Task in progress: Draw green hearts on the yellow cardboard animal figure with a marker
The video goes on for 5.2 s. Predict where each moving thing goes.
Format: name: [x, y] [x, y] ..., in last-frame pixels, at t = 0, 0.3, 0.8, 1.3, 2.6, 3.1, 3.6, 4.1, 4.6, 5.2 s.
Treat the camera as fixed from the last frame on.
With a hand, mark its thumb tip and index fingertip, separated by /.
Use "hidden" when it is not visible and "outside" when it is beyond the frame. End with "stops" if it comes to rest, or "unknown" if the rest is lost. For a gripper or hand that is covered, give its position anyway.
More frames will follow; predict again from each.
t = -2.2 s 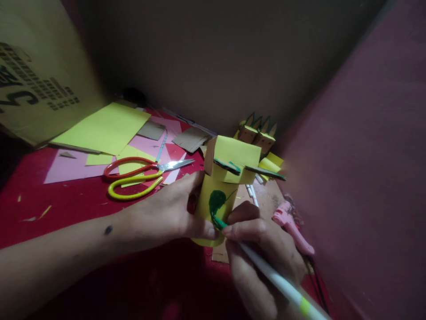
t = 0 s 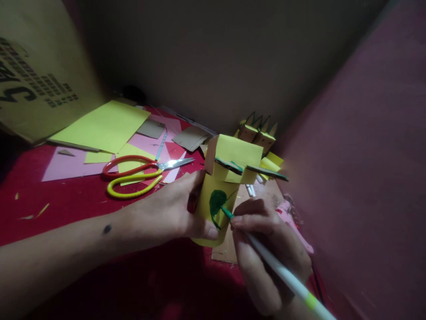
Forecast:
white marker with green tip: [274, 264] [275, 271] [272, 260] [273, 259] [288, 251] [288, 255] [289, 256] [288, 257] [287, 260] [289, 262]
left hand: [219, 237]/[227, 190] [218, 239]/[228, 189] [219, 238]/[229, 186] [222, 239]/[230, 190] [228, 235]/[232, 190] stops
right hand: [233, 227]/[226, 237] [235, 226]/[228, 246] [236, 230]/[230, 225] [236, 226]/[230, 222] [243, 216]/[243, 218] [241, 219]/[241, 221] [246, 218]/[243, 218] [243, 221]/[242, 223] [240, 225]/[239, 227] [239, 226]/[240, 226]

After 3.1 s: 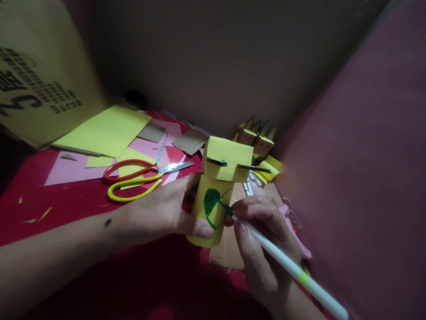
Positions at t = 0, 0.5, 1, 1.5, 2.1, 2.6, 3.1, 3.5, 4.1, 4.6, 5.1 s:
white marker with green tip: [282, 258] [283, 259] [282, 260] [282, 264] [284, 266] [286, 262] [281, 271] [281, 267] [282, 268] [278, 272] [279, 273]
right hand: [238, 222]/[237, 225] [242, 222]/[239, 222] [240, 224]/[238, 227] [237, 228]/[235, 231] [236, 230]/[236, 229] [241, 225]/[242, 226] [233, 235]/[229, 238] [235, 229]/[232, 230] [234, 235]/[232, 236] [232, 239]/[227, 242] [237, 237]/[229, 243]

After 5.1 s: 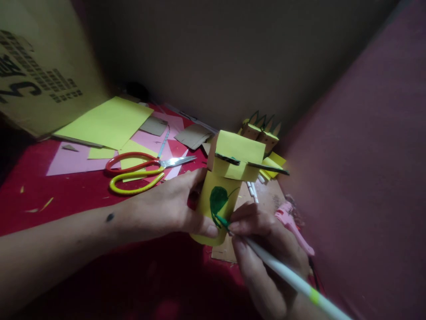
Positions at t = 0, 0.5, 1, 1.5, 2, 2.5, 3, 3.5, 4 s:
white marker with green tip: [286, 273] [284, 273] [286, 274] [287, 274] [290, 275] [291, 276] [294, 277] [295, 278] [292, 274]
left hand: [220, 238]/[231, 186] [222, 240]/[231, 189] [226, 239]/[231, 192] stops
right hand: [241, 234]/[234, 240] [235, 236]/[229, 239] [242, 238]/[237, 245] [239, 234]/[232, 240] [244, 238]/[239, 249] [242, 235]/[237, 247] [245, 243]/[244, 262] [245, 239]/[244, 259] [242, 232]/[241, 247]

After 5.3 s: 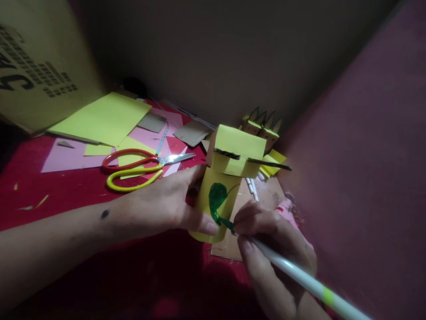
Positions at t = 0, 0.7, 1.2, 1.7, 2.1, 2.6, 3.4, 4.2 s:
right hand: [243, 232]/[243, 248] [246, 237]/[241, 250] [241, 234]/[241, 248] [244, 235]/[243, 247] [250, 235]/[249, 247] [242, 233]/[238, 237] [244, 228]/[240, 235] [241, 227]/[238, 234]

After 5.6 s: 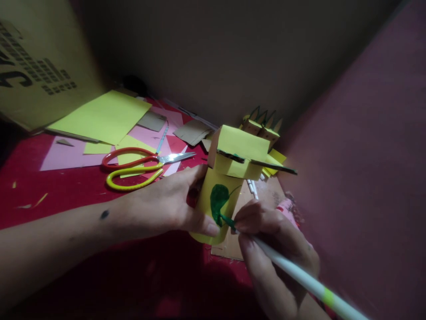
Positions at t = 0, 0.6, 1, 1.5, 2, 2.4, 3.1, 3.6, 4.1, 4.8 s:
white marker with green tip: [297, 273] [301, 277] [299, 274] [300, 277] [301, 277] [301, 279] [303, 280] [305, 276] stops
left hand: [223, 238]/[233, 189] [229, 237]/[232, 190] [231, 237]/[233, 190] [227, 236]/[233, 191] [226, 235]/[234, 189] [230, 235]/[232, 190] [220, 236]/[229, 191] [221, 236]/[229, 191] [220, 234]/[231, 189] [217, 231]/[227, 189]
right hand: [247, 233]/[246, 238] [248, 237]/[248, 255] [247, 232]/[245, 251] [247, 236]/[248, 251] [248, 239]/[249, 254] [244, 240]/[244, 254] [245, 236]/[243, 250] [247, 235]/[246, 249] [247, 236]/[245, 251] [249, 235]/[247, 249]

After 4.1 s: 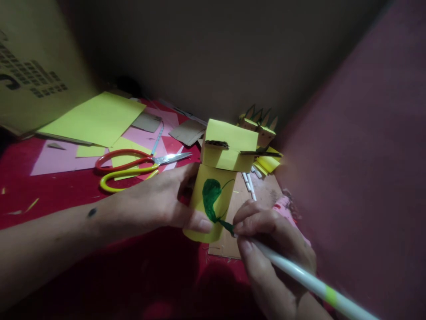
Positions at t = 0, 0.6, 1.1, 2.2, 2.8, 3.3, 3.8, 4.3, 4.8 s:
left hand: [215, 232]/[226, 187] [212, 230]/[223, 187] [218, 226]/[220, 193] [217, 228]/[220, 194] [218, 228]/[221, 192] [214, 227]/[221, 191] [215, 227]/[224, 182] stops
right hand: [242, 233]/[239, 248] [245, 232]/[242, 246] [247, 228]/[247, 241] [243, 231]/[242, 244] [239, 232]/[238, 246] [243, 231]/[241, 244] [239, 233]/[238, 240] [236, 231]/[233, 239] [242, 230]/[241, 237]

